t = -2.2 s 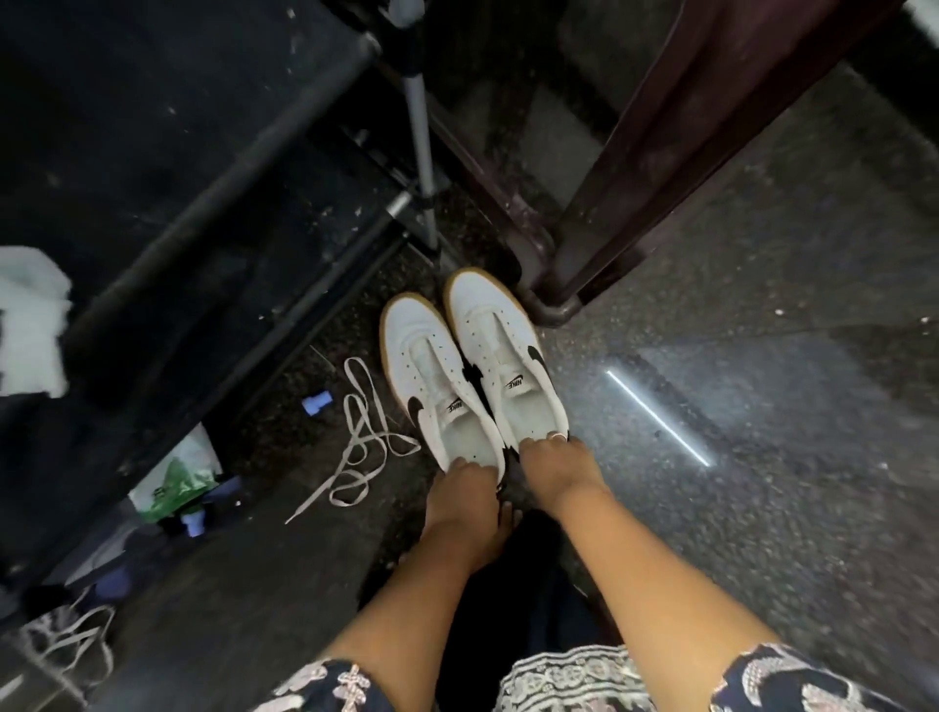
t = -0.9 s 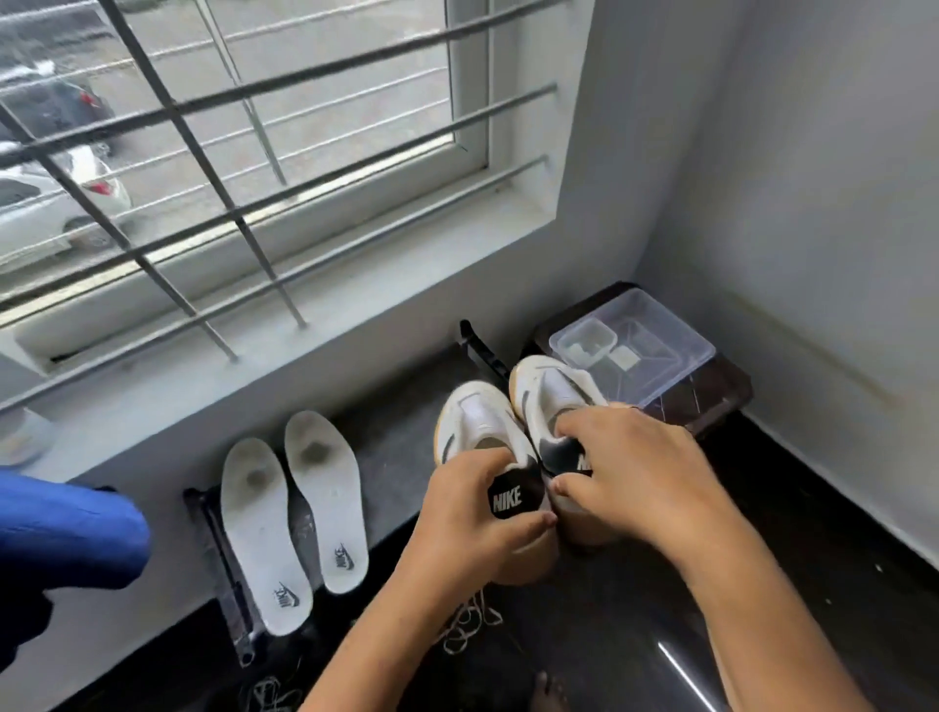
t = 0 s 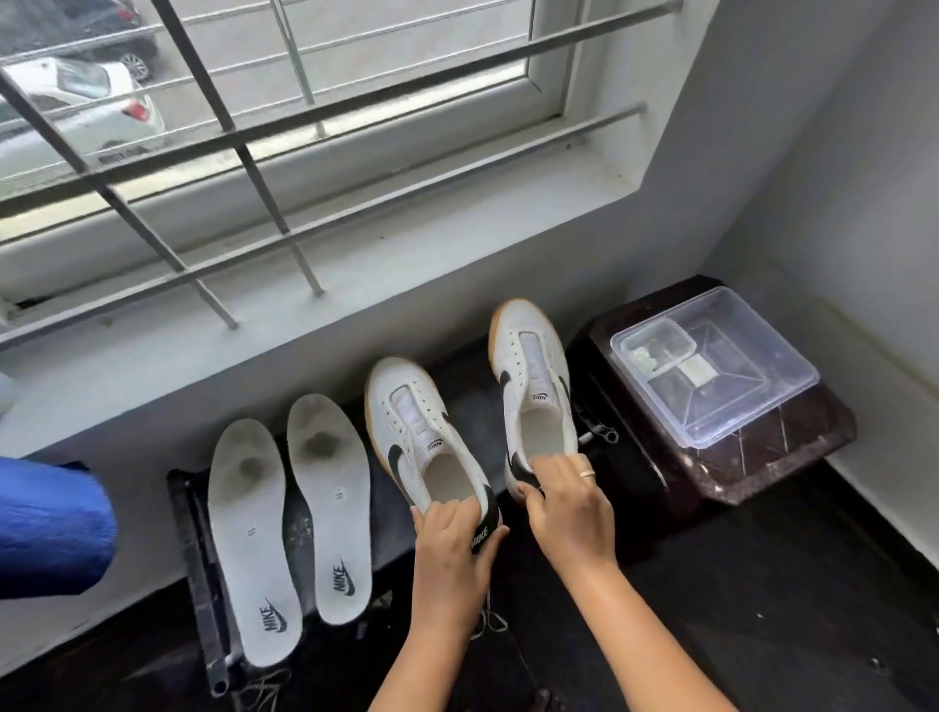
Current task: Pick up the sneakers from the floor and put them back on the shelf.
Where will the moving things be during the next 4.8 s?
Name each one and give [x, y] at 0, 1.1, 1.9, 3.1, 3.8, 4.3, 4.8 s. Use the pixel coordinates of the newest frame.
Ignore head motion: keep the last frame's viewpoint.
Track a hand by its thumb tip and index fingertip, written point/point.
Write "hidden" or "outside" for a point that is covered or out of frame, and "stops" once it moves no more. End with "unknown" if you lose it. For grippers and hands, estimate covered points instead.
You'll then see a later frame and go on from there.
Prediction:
white Nike sneaker: [423, 440] [426, 442] [431, 436] [450, 427] stops
white Nike sneaker: [533, 391] [530, 408] [527, 411] [512, 408] [514, 405] [499, 378] [499, 378]
left hand: [506, 538]/[487, 531] [473, 547]/[482, 541] [498, 496]/[462, 467] [452, 487]/[413, 448] [456, 479]/[416, 450] [446, 478]/[408, 461] [405, 656]/[387, 624]
right hand: [518, 500]/[533, 487] [514, 503]/[523, 493] [520, 470]/[528, 447] [578, 446]/[542, 408] [572, 442]/[552, 405] [534, 430]/[536, 400] [430, 600]/[424, 586]

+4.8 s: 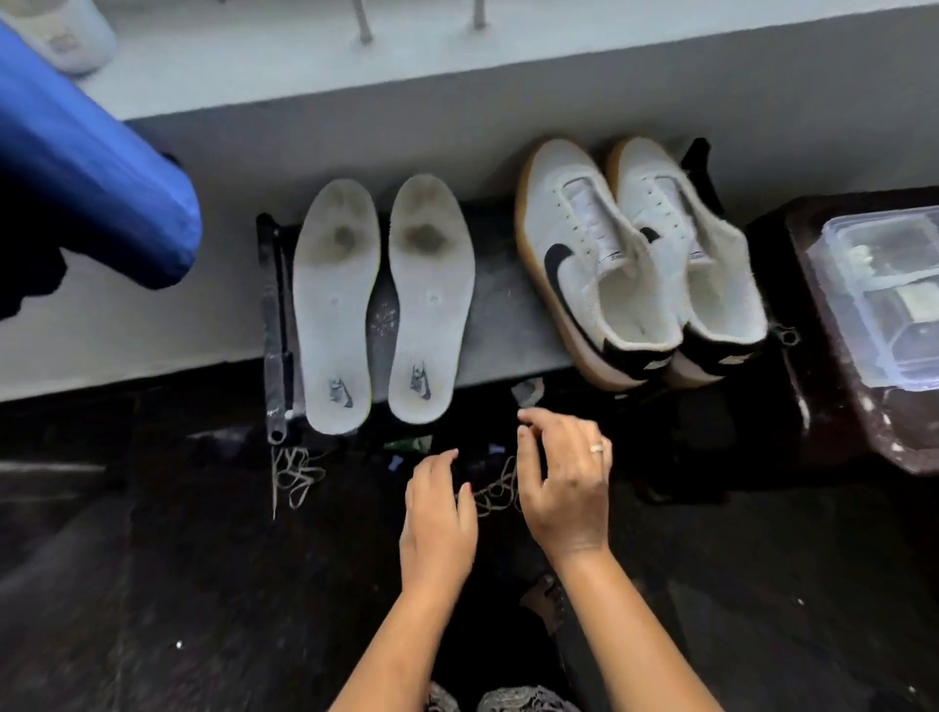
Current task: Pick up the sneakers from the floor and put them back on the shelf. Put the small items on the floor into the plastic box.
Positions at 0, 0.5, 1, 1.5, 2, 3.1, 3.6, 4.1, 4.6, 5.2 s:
small blue bottle: hidden [488, 449] [488, 449] [488, 449] hidden [589, 494] outside outside outside outside
small blue bottle: [395, 462] [395, 462] [395, 462] [395, 462] [403, 457] [557, 498] [934, 392] outside outside outside
left hand: [466, 480]/[454, 444] [368, 560]/[359, 534] [388, 532]/[382, 512] [418, 492]/[407, 480] [408, 475]/[403, 456] [549, 511]/[554, 509] [879, 403]/[882, 383] outside outside outside
right hand: [527, 427]/[520, 413] [460, 516]/[465, 523] [466, 499]/[462, 498] [496, 481]/[490, 457] [498, 470]/[490, 457] [583, 488]/[583, 492] [908, 431]/[937, 417] outside outside outside

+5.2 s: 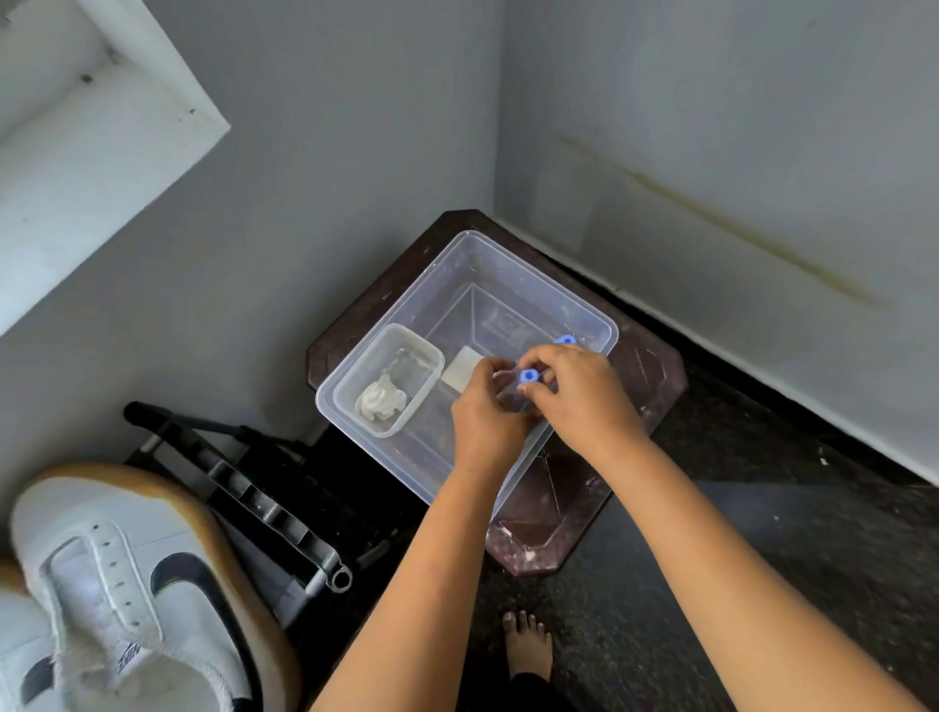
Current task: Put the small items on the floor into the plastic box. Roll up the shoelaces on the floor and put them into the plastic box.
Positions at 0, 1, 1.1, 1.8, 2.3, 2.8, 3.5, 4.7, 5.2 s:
small blue bottle: [527, 380] [535, 409] stops
white shoelace: [375, 691] [375, 691] [375, 691] [375, 691] [375, 691] outside hidden hidden hidden
left hand: [542, 408]/[521, 369] [421, 642]/[409, 626] outside/[390, 707] outside outside outside unknown
right hand: [522, 380]/[522, 368] [458, 496]/[467, 502] [418, 588]/[427, 595] outside outside/[391, 680] outside unknown

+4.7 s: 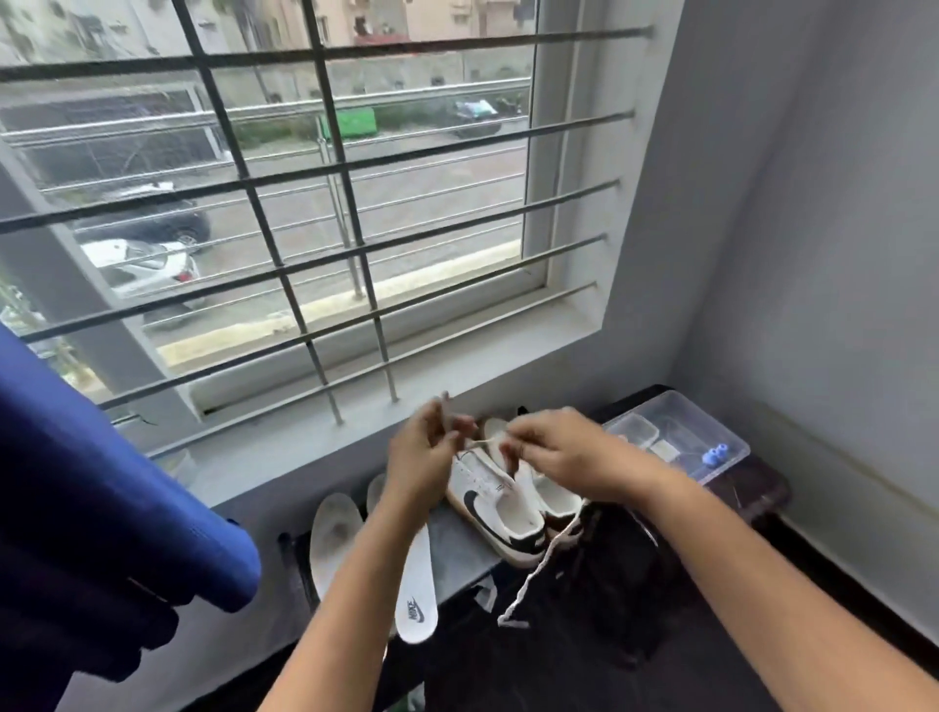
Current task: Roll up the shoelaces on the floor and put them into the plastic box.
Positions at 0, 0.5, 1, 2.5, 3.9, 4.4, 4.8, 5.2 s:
white shoelace: [481, 445] [498, 437] [462, 443] [529, 438] [443, 380] [498, 399] [496, 432] [543, 482]
left hand: [453, 433]/[453, 396] [498, 439]/[527, 430] [449, 418]/[456, 387] [530, 453]/[560, 441] [446, 388]/[472, 377] [506, 397]/[529, 366] [506, 451]/[527, 458] [540, 463]/[559, 477]
right hand: [498, 439]/[508, 467] [504, 409]/[515, 436] [472, 448]/[480, 471] [514, 418]/[517, 443] [483, 451]/[495, 477] [522, 380]/[525, 400] [497, 442]/[494, 441] [521, 437]/[527, 448]

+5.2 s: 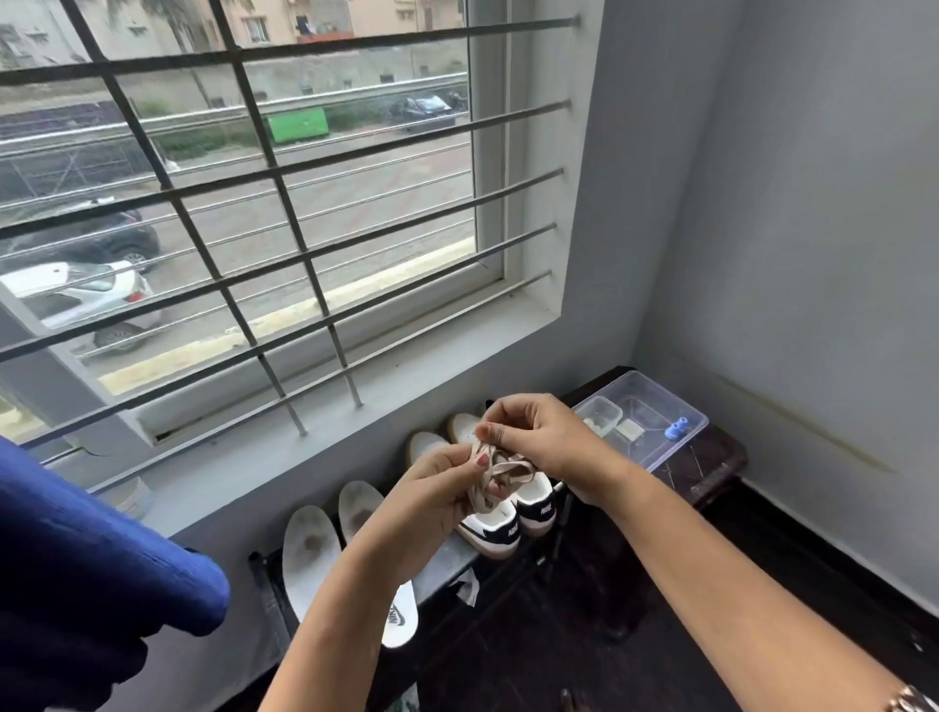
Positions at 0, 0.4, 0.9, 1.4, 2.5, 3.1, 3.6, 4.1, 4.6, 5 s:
white shoelace: [499, 473] [518, 471] [505, 449] [527, 456] [598, 460] [639, 431] [629, 444] [627, 463] stops
left hand: [490, 455]/[513, 467] [509, 452]/[522, 468] [498, 453]/[511, 457] [519, 436]/[515, 439] [594, 455]/[604, 456] [636, 434]/[624, 429] [614, 443]/[617, 445] [608, 448]/[610, 451] [573, 547]/[572, 548] outside
right hand: [472, 431]/[478, 441] [491, 433]/[499, 442] [498, 457]/[487, 439] [516, 450]/[510, 456] [603, 442]/[598, 445] [644, 439]/[649, 431] [636, 444]/[628, 440] [629, 454]/[624, 452] [579, 501]/[579, 493] outside

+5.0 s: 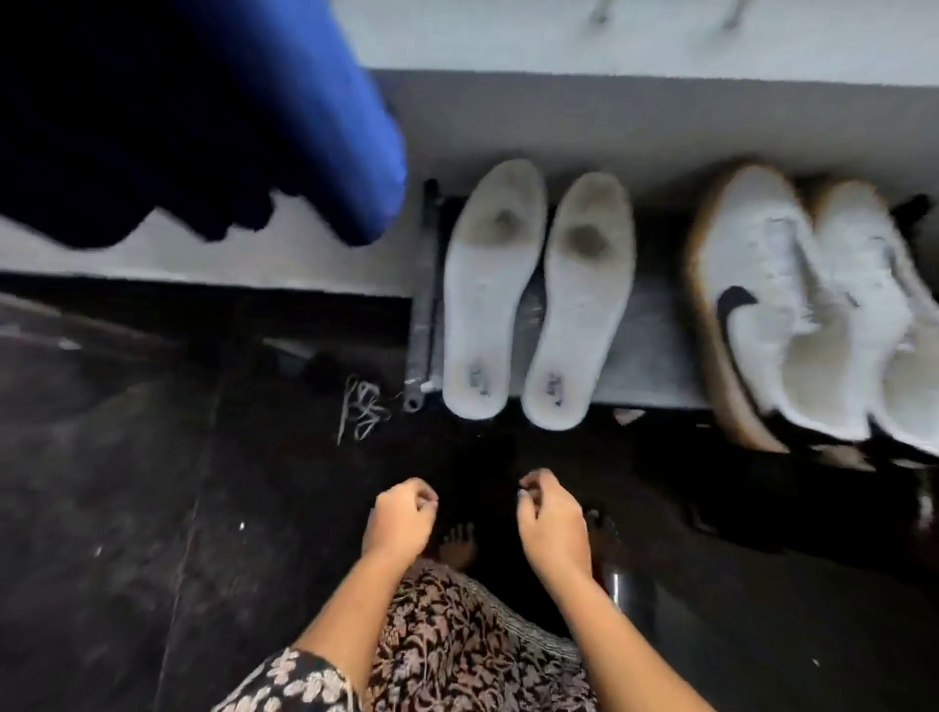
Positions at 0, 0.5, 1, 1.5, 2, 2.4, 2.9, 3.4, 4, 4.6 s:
white shoelace: [361, 408] [361, 408] [361, 408] [347, 418] [312, 450] [225, 491] [194, 711] hidden hidden hidden
left hand: [429, 503]/[439, 508] [325, 499]/[325, 502] [343, 473]/[345, 464] [361, 477]/[346, 460] [311, 446]/[322, 458] [253, 417]/[252, 451] [446, 481]/[423, 527] unknown
right hand: [523, 493]/[521, 485] [374, 476]/[368, 477] [383, 438]/[371, 431] [368, 450]/[362, 453] [356, 437]/[329, 439] [256, 434]/[236, 466] [385, 526]/[392, 487] unknown

